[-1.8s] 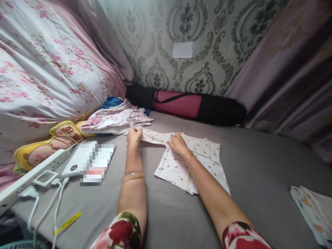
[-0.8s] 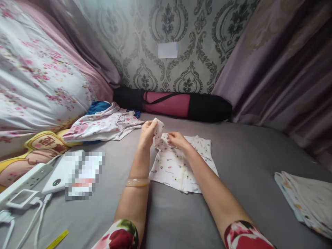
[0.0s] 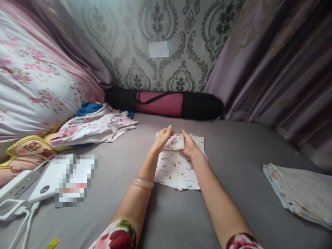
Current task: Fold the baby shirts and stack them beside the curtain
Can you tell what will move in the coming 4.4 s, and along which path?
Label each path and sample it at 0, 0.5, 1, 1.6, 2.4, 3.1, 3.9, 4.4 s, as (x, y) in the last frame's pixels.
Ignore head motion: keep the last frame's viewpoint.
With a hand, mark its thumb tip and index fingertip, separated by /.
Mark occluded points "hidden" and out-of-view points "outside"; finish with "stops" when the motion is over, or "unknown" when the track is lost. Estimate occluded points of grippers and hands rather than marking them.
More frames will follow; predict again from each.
left hand: (172, 126)/(174, 133) (160, 147)/(162, 135) (158, 148)/(163, 135) (159, 149)/(165, 138) (172, 142)/(170, 136) (169, 140)/(167, 136) (156, 140)/(160, 134) (159, 143)/(163, 135)
right hand: (181, 129)/(171, 136) (178, 141)/(175, 135) (185, 140)/(186, 144) (187, 141)/(188, 143) (174, 145)/(174, 137) (179, 143)/(182, 136) (188, 140)/(188, 138) (189, 142)/(185, 142)

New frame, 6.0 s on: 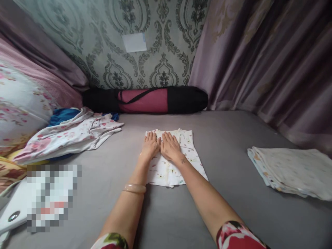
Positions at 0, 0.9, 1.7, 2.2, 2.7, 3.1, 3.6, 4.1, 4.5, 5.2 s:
white patterned baby shirt: (170, 158) (168, 157) (169, 156) (168, 155) (169, 156) (168, 157) (169, 161) (168, 161) (169, 159) (168, 144)
left hand: (159, 140)/(155, 134) (158, 138)/(153, 133) (162, 137)/(157, 132) (162, 148)/(157, 139) (167, 163)/(165, 152) (152, 168)/(151, 155) (144, 188)/(150, 180) (142, 184)/(149, 182) (140, 176)/(147, 173) (146, 140)/(149, 139)
right hand: (162, 142)/(163, 134) (176, 135)/(182, 130) (174, 134)/(179, 129) (171, 151)/(170, 142) (171, 164)/(169, 152) (186, 168)/(184, 155) (197, 184)/(190, 175) (201, 182)/(192, 180) (203, 175)/(193, 172) (194, 143)/(188, 138)

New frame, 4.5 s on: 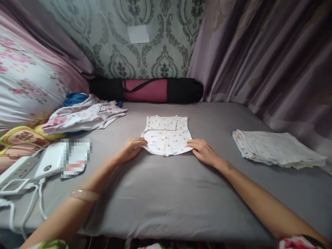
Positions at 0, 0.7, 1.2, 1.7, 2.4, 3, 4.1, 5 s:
white patterned baby shirt: (167, 136) (166, 124) stops
left hand: (143, 147)/(148, 146) (148, 119)/(150, 120) (150, 117)/(150, 119) (149, 116)/(147, 116) (163, 126)/(162, 120) (163, 125)/(160, 118) (155, 124)/(151, 119) (160, 123)/(156, 117)
right hand: (194, 148)/(186, 146) (188, 124)/(183, 121) (186, 118)/(186, 117) (188, 118)/(188, 119) (166, 125)/(163, 119) (167, 123)/(165, 118) (179, 123)/(182, 118) (176, 122)/(179, 117)

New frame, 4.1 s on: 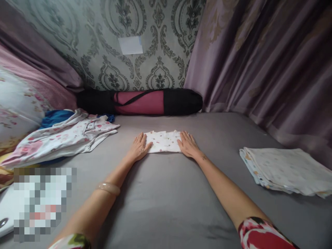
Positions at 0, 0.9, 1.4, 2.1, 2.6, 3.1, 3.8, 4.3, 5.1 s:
white patterned baby shirt: (164, 142) (164, 141) (164, 142) (164, 142) (164, 142) (165, 142) (165, 142) (165, 142) (168, 182)
left hand: (151, 143)/(146, 135) (157, 142)/(152, 134) (161, 144)/(159, 136) (148, 142)/(148, 137) (149, 143)/(149, 136) (159, 142)/(160, 136) (149, 136)/(148, 134) (146, 137)/(147, 135) (133, 204)/(146, 196)
right hand: (178, 141)/(181, 133) (174, 140)/(177, 132) (168, 142)/(170, 134) (160, 142)/(162, 135) (153, 143)/(154, 135) (162, 140)/(163, 133) (180, 136)/(179, 133) (187, 136)/(183, 132) (207, 197)/(193, 197)

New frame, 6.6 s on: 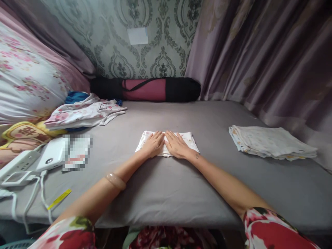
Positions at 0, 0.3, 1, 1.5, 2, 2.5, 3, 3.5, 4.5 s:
left hand: (164, 141)/(165, 134) (165, 144)/(164, 135) (159, 141)/(157, 133) (149, 139)/(150, 133) (147, 138)/(149, 134) (144, 136)/(147, 133) (142, 135)/(146, 132) (141, 134)/(145, 131) (137, 133)/(141, 132)
right hand: (167, 142)/(166, 133) (171, 143)/(171, 134) (178, 141)/(180, 132) (181, 139)/(183, 130) (174, 141)/(176, 132) (166, 141)/(167, 133) (160, 140)/(162, 132) (151, 140)/(154, 132) (141, 140)/(143, 132)

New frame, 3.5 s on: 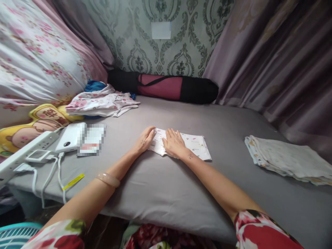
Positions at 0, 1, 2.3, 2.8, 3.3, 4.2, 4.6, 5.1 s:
white patterned baby shirt: (178, 144) (180, 144) (174, 144) (207, 140) (297, 152) (287, 156) (283, 155) (290, 157)
left hand: (154, 130)/(157, 128) (150, 129)/(153, 128) (160, 133)/(160, 127) (205, 125)/(199, 120) (273, 135)/(271, 128) (270, 153)/(265, 145) (266, 155)/(263, 150) (253, 156)/(251, 150)
right hand: (162, 138)/(166, 130) (153, 136)/(155, 128) (198, 147)/(202, 149) (238, 146)/(237, 148) outside outside outside (284, 147)/(291, 146)

